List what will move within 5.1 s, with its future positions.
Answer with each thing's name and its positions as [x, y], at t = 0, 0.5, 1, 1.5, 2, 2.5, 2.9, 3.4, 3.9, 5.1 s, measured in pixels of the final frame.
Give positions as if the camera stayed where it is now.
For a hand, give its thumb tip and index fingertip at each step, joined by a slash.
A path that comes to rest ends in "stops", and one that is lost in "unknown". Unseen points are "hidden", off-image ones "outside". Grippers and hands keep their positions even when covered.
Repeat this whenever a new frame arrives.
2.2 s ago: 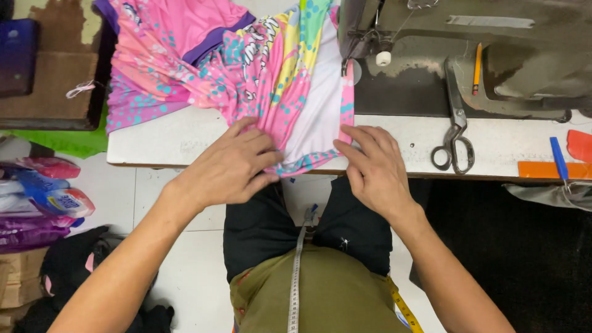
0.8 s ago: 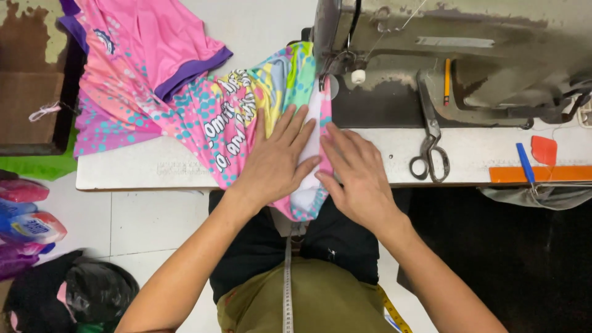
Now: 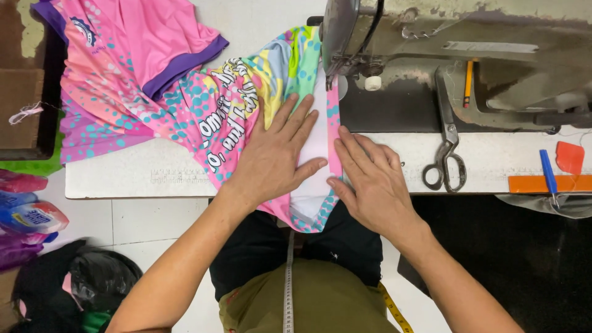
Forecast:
pink patterned T-shirt: [205, 104] [207, 99] [205, 90] [206, 79] [208, 104] [201, 127] [199, 125] [201, 115] [200, 109] [201, 86]
left hand: [328, 162]/[316, 113] [328, 155]/[315, 105] [327, 142]/[315, 93] [324, 121]/[316, 77] [275, 207]/[273, 208] [333, 183]/[334, 154] [318, 175]/[310, 128] [339, 190]/[319, 128] [340, 172]/[319, 106] [337, 122]/[318, 57]
right hand: [328, 180]/[334, 143] [330, 174]/[334, 140] [328, 160]/[334, 128] [327, 142]/[336, 106] [335, 185]/[322, 164] [333, 212]/[332, 200] [331, 194]/[333, 177] [335, 195]/[329, 168] [337, 177]/[333, 151] [492, 136]/[518, 115]

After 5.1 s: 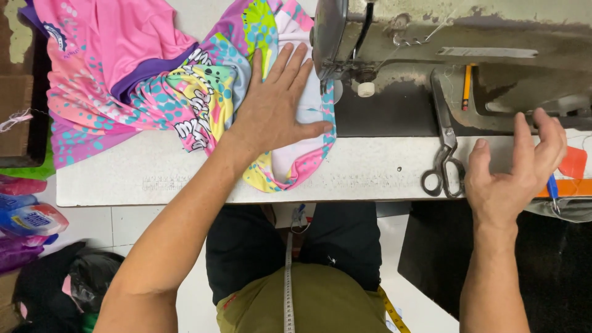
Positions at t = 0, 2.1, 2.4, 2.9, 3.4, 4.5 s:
pink patterned T-shirt: [190, 91] [166, 99] [137, 124] [134, 133] [132, 145] [145, 145]
large metal scissors: [448, 139] [444, 144] [438, 154] [291, 215] [307, 237] [294, 235]
left hand: [330, 125]/[311, 58] [285, 161]/[268, 90] [260, 181]/[231, 115] [258, 183]/[227, 120] [250, 199]/[241, 182] [237, 190]/[237, 188]
right hand: [489, 139]/[516, 118] [438, 187]/[453, 156] [427, 199]/[441, 160] [320, 229]/[287, 229] [335, 270]/[306, 237] [325, 260]/[291, 240]

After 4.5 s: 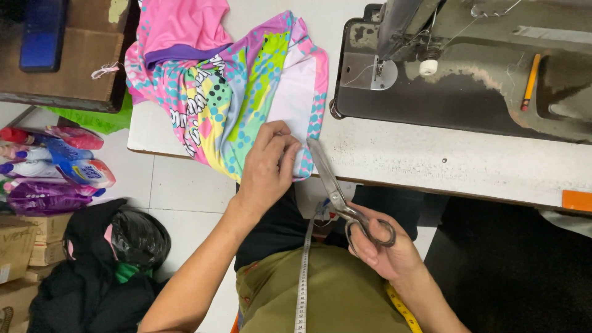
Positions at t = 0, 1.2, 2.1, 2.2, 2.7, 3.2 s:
pink patterned T-shirt: [222, 91] [223, 95] [206, 94] stops
large metal scissors: [338, 201] [364, 186] [309, 190] [309, 191] [314, 201] [305, 208]
left hand: [297, 144]/[295, 143] [332, 221]/[312, 218] [264, 153]/[263, 144] [267, 150]/[267, 144] [252, 146]/[253, 147] [249, 147]/[253, 151]
right hand: [370, 223]/[335, 204] [394, 209]/[364, 187] [336, 205]/[313, 188] [337, 205]/[314, 188] [349, 217]/[313, 206] [338, 227]/[311, 209]

